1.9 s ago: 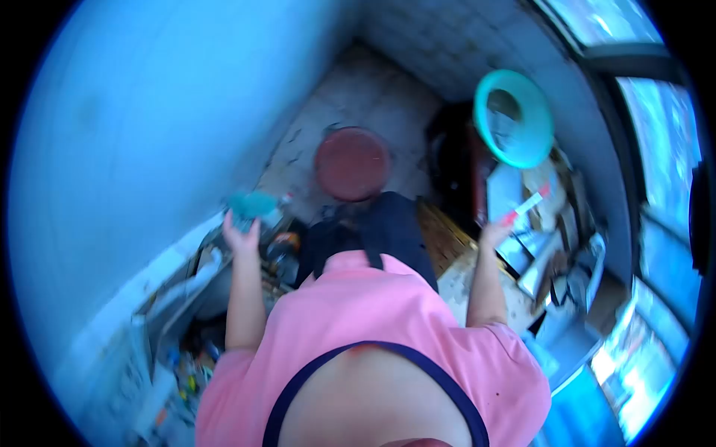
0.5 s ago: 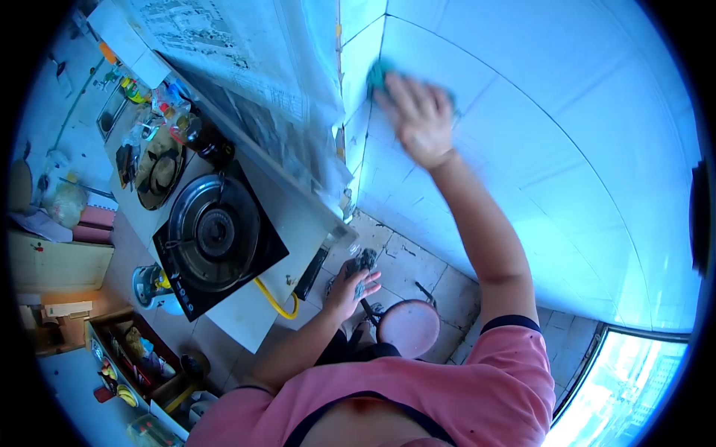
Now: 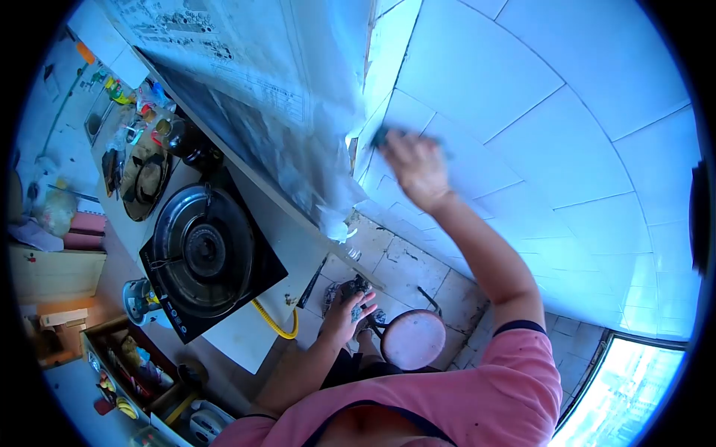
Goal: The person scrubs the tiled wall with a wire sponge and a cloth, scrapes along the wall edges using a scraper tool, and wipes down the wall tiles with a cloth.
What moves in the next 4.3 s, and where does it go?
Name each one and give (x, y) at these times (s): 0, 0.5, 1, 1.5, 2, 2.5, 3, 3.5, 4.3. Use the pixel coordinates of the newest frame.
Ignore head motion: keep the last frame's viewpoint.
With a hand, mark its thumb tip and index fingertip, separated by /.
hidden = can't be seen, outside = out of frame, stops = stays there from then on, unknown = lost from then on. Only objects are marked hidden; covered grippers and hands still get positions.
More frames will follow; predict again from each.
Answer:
teal cloth: (386, 137) (399, 116) (413, 90) (365, 174) (360, 187) (360, 189) (360, 173) (367, 169) (368, 186)
steel wire sponge: (356, 294) (362, 292) (358, 295) (353, 290) (363, 292) (363, 292) (347, 295) (349, 297) (341, 302)
left hand: (360, 295)/(360, 284) (368, 292)/(366, 282) (360, 298)/(359, 289) (351, 298)/(348, 289) (354, 302)/(353, 295) (358, 300)/(356, 292) (348, 299)/(346, 291) (352, 302)/(351, 294) (344, 304)/(343, 298)
right hand: (401, 163)/(387, 144) (418, 146)/(404, 125) (429, 123)/(415, 95) (352, 194)/(359, 170) (358, 203)/(359, 186) (358, 204)/(358, 190) (356, 190)/(362, 174) (362, 184)/(370, 168) (364, 191)/(365, 188)

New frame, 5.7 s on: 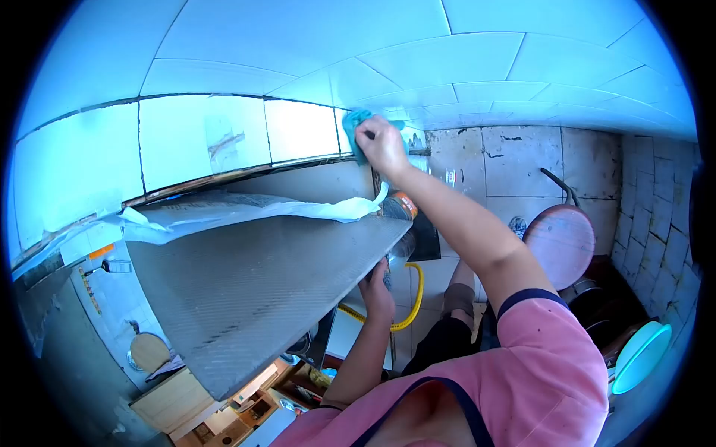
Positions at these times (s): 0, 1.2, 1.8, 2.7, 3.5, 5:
teal cloth: (356, 130) (334, 136) (362, 114) (319, 113) (276, 128) (324, 122)
steel wire sponge: (387, 276) hidden hidden hidden hidden (388, 261)
left hand: (382, 261)/(366, 252) (387, 263)/(374, 252) (381, 265)/(372, 256) (390, 259)/(375, 248) (388, 250)/(372, 239) (399, 253)/(379, 237)
right hand: (359, 134)/(359, 135) (336, 149)/(333, 137) (383, 130)/(362, 121) (322, 125)/(323, 111) (263, 96)/(268, 101) (324, 159)/(299, 141)

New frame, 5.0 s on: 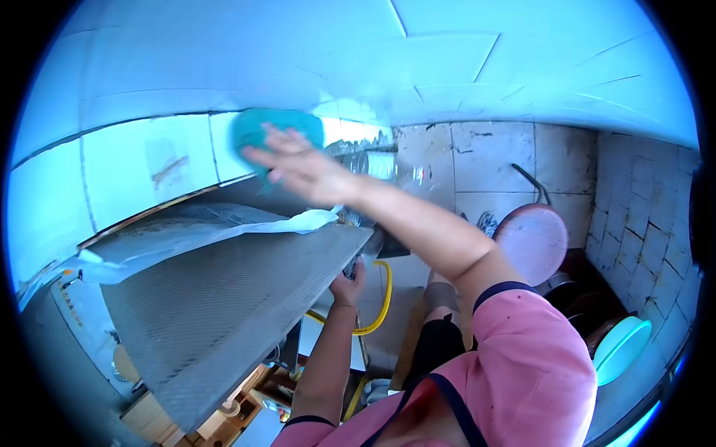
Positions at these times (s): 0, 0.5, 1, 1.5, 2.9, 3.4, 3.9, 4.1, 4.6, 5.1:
teal cloth: (274, 134) (327, 139) (376, 140) (386, 134) (393, 138) (431, 148) (496, 187) (549, 222) (553, 306) (582, 309)
steel wire sponge: (351, 268) (348, 262) (343, 268) (326, 280) hidden (342, 259) (356, 251) (370, 254) (515, 290) (589, 289)
left hand: (362, 259)/(340, 245) (358, 262)/(339, 251) (353, 265)/(326, 254) (342, 283)/(309, 273) (354, 244)/(327, 234) (355, 257)/(329, 247) (360, 258)/(348, 243) (376, 267)/(363, 254) (528, 290)/(510, 268) (456, 346)/(458, 335)
right hand: (274, 175)/(249, 157) (331, 155)/(318, 137) (363, 152)/(357, 140) (381, 142)/(378, 131) (390, 142)/(388, 139) (422, 153)/(429, 148) (503, 191)/(501, 186) (554, 223)/(560, 208) (560, 295)/(560, 275) (597, 290)/(595, 284)

